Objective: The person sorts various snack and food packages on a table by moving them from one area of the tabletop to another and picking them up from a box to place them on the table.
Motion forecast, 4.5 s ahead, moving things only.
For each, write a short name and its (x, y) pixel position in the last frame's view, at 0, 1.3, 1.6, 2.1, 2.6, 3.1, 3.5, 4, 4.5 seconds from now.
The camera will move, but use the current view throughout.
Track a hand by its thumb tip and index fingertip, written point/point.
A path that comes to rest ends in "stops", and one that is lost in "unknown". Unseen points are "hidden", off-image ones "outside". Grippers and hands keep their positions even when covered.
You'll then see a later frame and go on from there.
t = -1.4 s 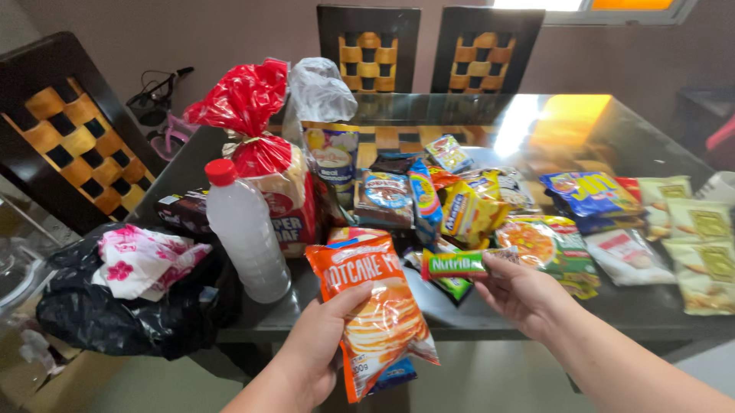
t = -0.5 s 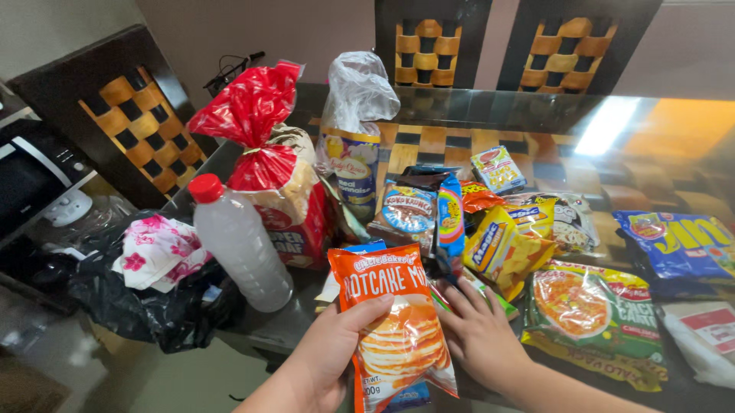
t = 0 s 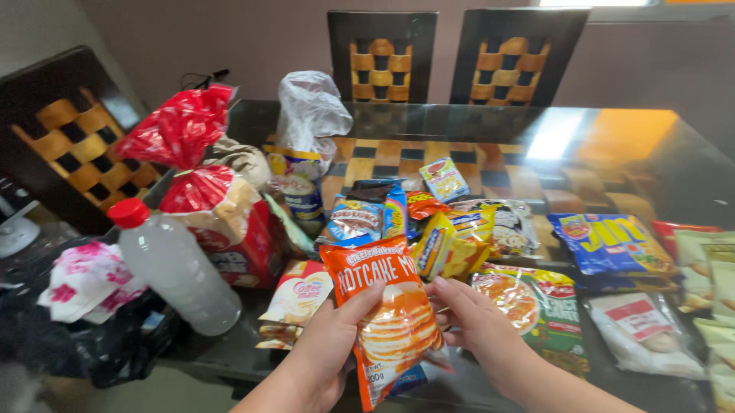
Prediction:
orange hotcake mix bag: (385, 315) (589, 258) (691, 285) outside outside outside outside outside hidden
blue Cream Roll packet: (402, 376) (515, 252) (588, 255) outside outside outside outside (649, 283) (524, 274)
left hand: (376, 283)/(394, 280) (510, 243)/(491, 201) (581, 247)/(528, 192) outside/(703, 250) outside/(717, 256) outside outside/(732, 223) (591, 243)/(574, 255) (458, 237)/(475, 261)
right hand: (440, 288)/(423, 292) (621, 224)/(594, 220) outside/(698, 253) outside outside outside outside (665, 324)/(622, 296) (552, 312)/(513, 284)

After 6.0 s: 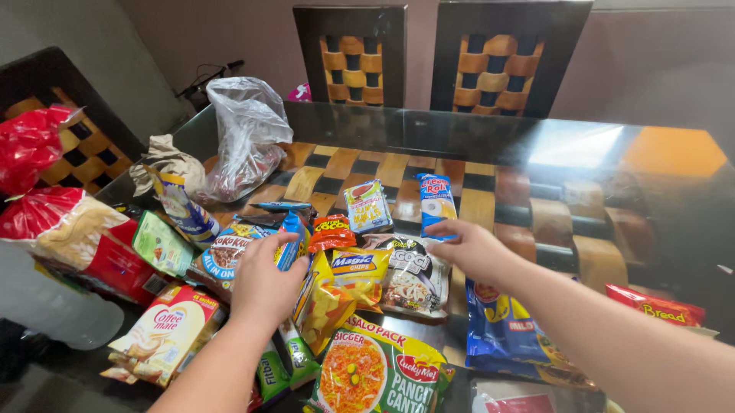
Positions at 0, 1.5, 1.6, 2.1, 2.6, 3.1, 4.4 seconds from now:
colorful Chips Delight cookie pack: (291, 241) (499, 217) (487, 213) stops
brown and blue Koko Krunch sachet bunch: (279, 213) (279, 213) (279, 213) (280, 203) (279, 157) (215, 233) (222, 233)
yellow Magic Chips packets: (342, 289) (342, 289) (342, 289) (342, 289) (342, 289) (342, 289) (319, 291)
left hand: (303, 259)/(290, 237) (274, 283)/(264, 267) (276, 287)/(266, 271) (258, 284)/(243, 266) (194, 284)/(199, 272) (167, 260)/(192, 261) (284, 313)/(307, 292)
right hand: (430, 252)/(427, 236) (505, 209)/(529, 205) (494, 206)/(504, 209) (299, 218)/(278, 182) (295, 174)/(283, 150) (176, 281)/(183, 224) (300, 292)/(341, 262)

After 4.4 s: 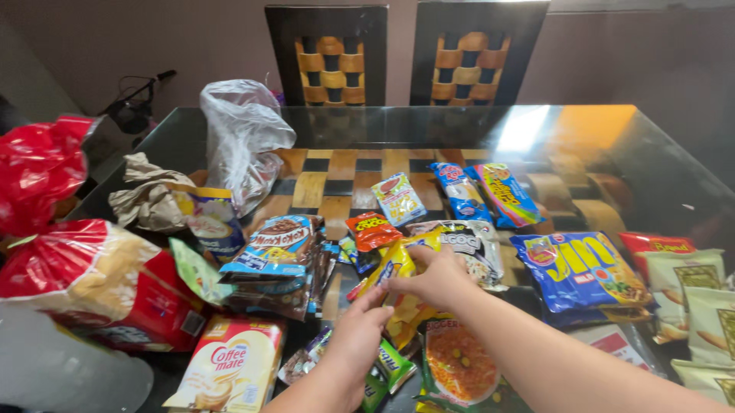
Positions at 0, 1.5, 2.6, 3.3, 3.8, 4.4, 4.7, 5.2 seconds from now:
yellow Magic Chips packets: (402, 281) (608, 196) (636, 210) (636, 210) (636, 210) hidden hidden hidden
green Pancit Canton noodle pack: (465, 365) (465, 365) (493, 313) (482, 305) (482, 305) (482, 305) hidden hidden
left hand: (392, 307)/(395, 284) (469, 296)/(452, 274) (543, 402)/(531, 291) outside/(510, 344) outside unknown
right hand: (388, 285)/(411, 250) (628, 185)/(648, 176) (534, 269)/(524, 242) outside/(568, 394) outside outside unknown

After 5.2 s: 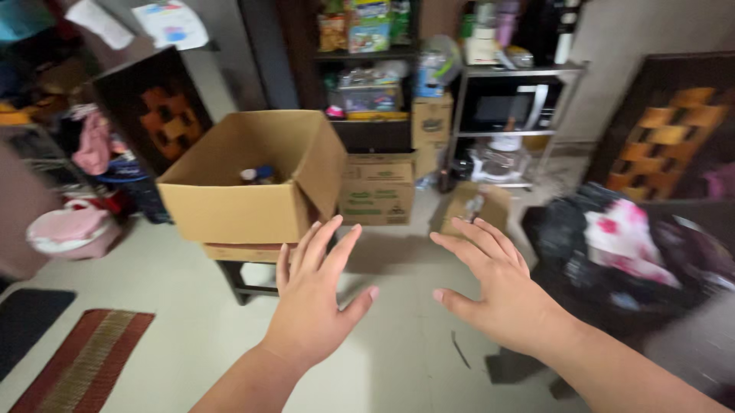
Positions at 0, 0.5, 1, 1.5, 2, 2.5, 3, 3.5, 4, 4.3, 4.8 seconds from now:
green cracker nuts bag: hidden hidden hidden (285, 243) (285, 243) (284, 234) (272, 191) (256, 196) (255, 185) (248, 184) (270, 161)
red Cubee wafer bag: hidden (308, 202) (308, 202) (308, 202) (308, 202) (308, 202) (308, 202) (308, 202) (306, 197) (295, 182) (270, 112)
left hand: (372, 295)/(357, 227) (280, 214)/(264, 165) (259, 154)/(242, 119) (254, 148)/(237, 131) (242, 158)/(229, 151) (240, 163)/(231, 159) (261, 152)/(246, 153) (254, 157)/(248, 160) (250, 150)/(242, 153) (246, 146)/(242, 149) (252, 117)/(268, 129)
right hand: (443, 301)/(433, 235) (338, 209)/(334, 170) (324, 157)/(317, 131) (299, 170)/(297, 168) (306, 220)/(300, 216) (299, 211)/(295, 215) (269, 159)/(265, 168) (279, 173)/(278, 178) (302, 200)/(303, 197) (293, 182)/(297, 182) (282, 108)/(278, 106)

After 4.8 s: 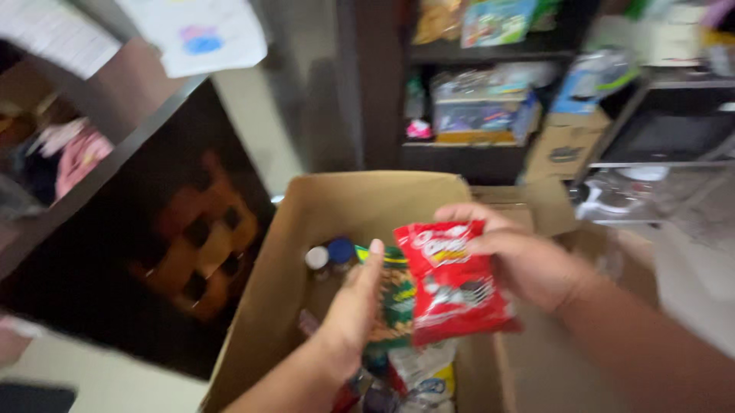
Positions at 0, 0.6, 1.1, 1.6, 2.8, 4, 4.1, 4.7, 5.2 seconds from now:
green cracker nuts bag: (388, 296) (665, 386) outside hidden hidden hidden hidden hidden hidden
red Cubee wafer bag: (452, 281) outside hidden hidden hidden hidden hidden hidden hidden
left hand: (376, 247)/(405, 262) outside unknown
right hand: (467, 244)/(439, 216) outside unknown

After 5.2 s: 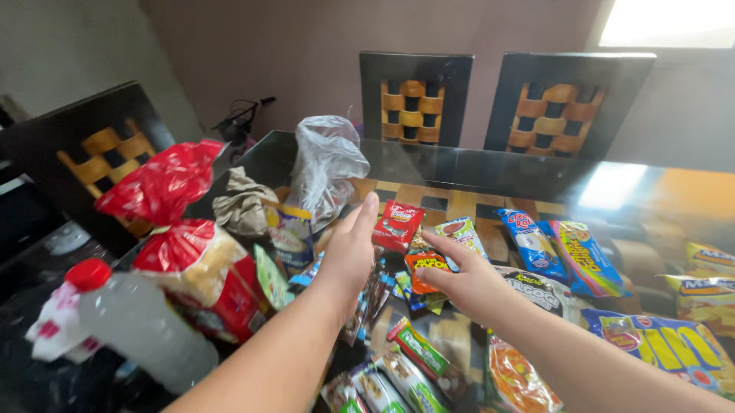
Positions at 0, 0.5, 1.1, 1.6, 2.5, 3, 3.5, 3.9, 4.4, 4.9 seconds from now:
left hand: (368, 198)/(393, 204) (212, 382)/(259, 339) unknown
right hand: (420, 274)/(423, 234) (324, 406)/(302, 319) outside unknown

